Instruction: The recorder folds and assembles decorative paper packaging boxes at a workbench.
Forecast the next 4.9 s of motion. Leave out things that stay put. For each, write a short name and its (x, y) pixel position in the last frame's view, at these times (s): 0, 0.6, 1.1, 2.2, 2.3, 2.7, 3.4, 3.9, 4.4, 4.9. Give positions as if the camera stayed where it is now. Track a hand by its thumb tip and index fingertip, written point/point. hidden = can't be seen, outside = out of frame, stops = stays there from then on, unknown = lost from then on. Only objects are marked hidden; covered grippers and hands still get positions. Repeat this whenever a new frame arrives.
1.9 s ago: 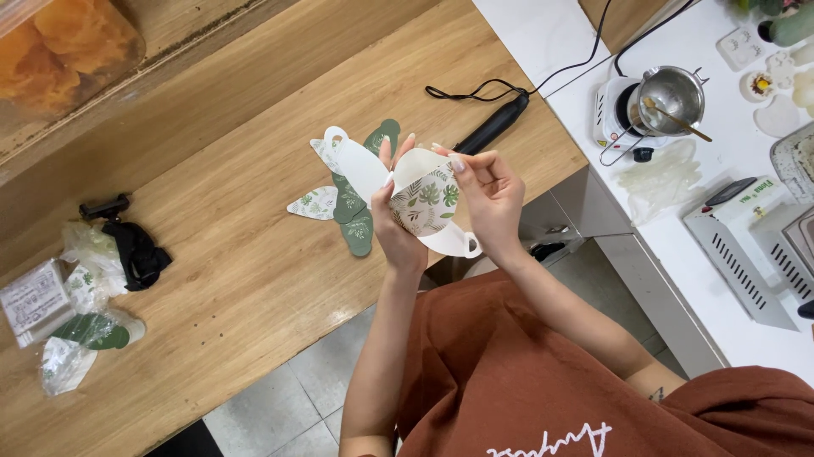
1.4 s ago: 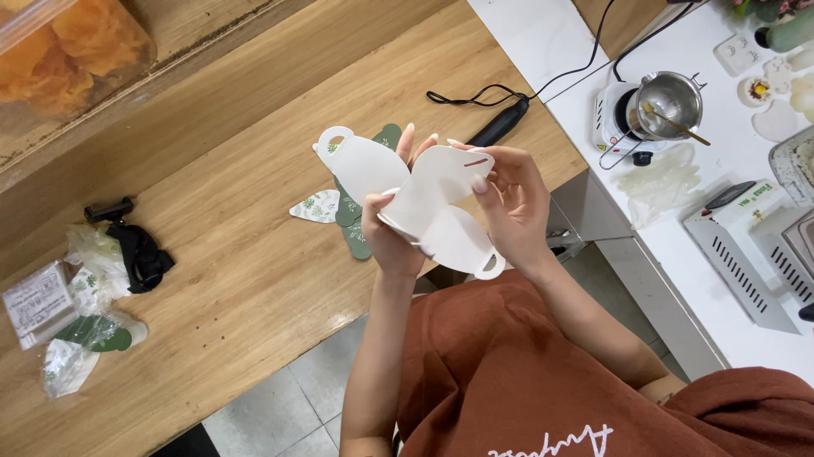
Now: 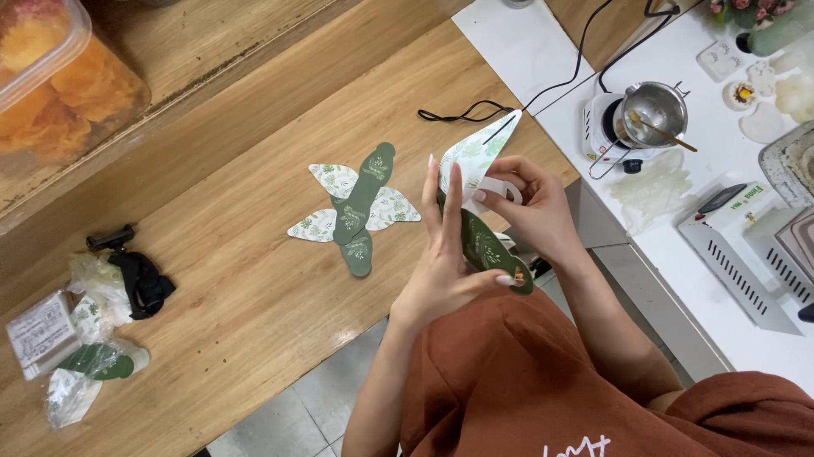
green and white leaf-print paper box: (468, 209) (477, 207) (472, 215) (440, 212) (440, 213) (440, 214) (436, 215) (440, 215) (437, 225) (437, 227)
left hand: (519, 295)/(451, 170) (486, 224)/(407, 157) (538, 271)/(415, 177) (472, 214)/(395, 167) (472, 213)/(398, 167) (472, 211)/(401, 166) (453, 204)/(403, 174) (458, 205)/(428, 172) (391, 205)/(410, 165) (395, 201)/(429, 167)
right hand: (481, 195)/(484, 174) (492, 187)/(483, 171) (489, 186)/(485, 171) (497, 207)/(491, 182) (495, 205)/(489, 185) (493, 200)/(489, 191) (489, 192)/(489, 187) (481, 191)/(501, 200) (467, 200)/(484, 215) (460, 202)/(478, 212)

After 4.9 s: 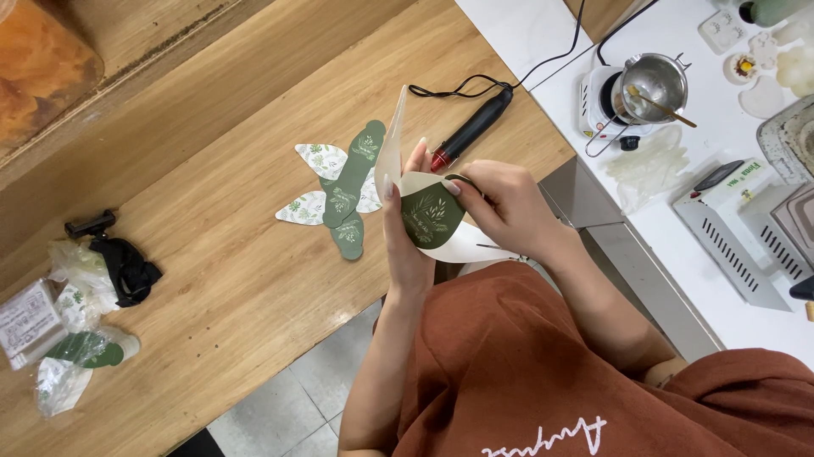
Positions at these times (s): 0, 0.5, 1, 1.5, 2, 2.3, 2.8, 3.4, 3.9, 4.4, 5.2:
left hand: (383, 184)/(419, 147) (392, 187)/(411, 145) (385, 188)/(406, 140) (393, 192)/(418, 150) (395, 199)/(420, 186) (395, 197)/(421, 173) (400, 188)/(422, 172) (377, 184)/(398, 167) (395, 181)/(403, 164) (409, 181)/(413, 166) (415, 190)/(385, 146)
right hand: (451, 184)/(470, 195) (450, 180)/(466, 188) (470, 242)/(480, 203) (476, 197)/(459, 160) (472, 187)/(451, 132) (472, 176)/(441, 135) (457, 205)/(443, 169) (449, 197)/(443, 172) (466, 180)/(466, 165) (473, 180)/(478, 173) (464, 184)/(467, 173)

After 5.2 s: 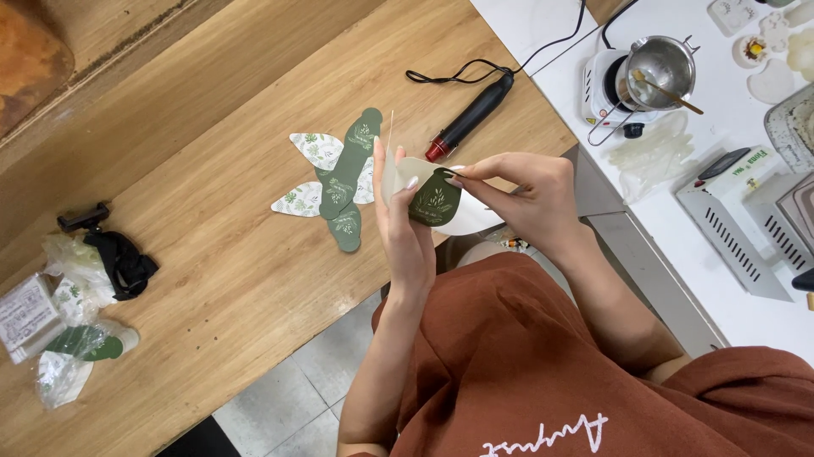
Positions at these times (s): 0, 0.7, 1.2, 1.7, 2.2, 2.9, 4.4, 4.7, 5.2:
green and white leaf-print paper box: (431, 197) (376, 206) (372, 214) (362, 204) (362, 202) (365, 204) stops
left hand: (409, 186)/(378, 140) (364, 202)/(352, 182) (355, 229)/(338, 210) (346, 223)/(339, 208) (350, 222)/(343, 207) (362, 217)/(357, 200) (368, 217)/(360, 199) (364, 210)/(361, 205) (364, 210)/(361, 210)
right hand: (459, 180)/(462, 168) (394, 200)/(395, 194) (392, 219)/(389, 213) (379, 207)/(373, 202) stops

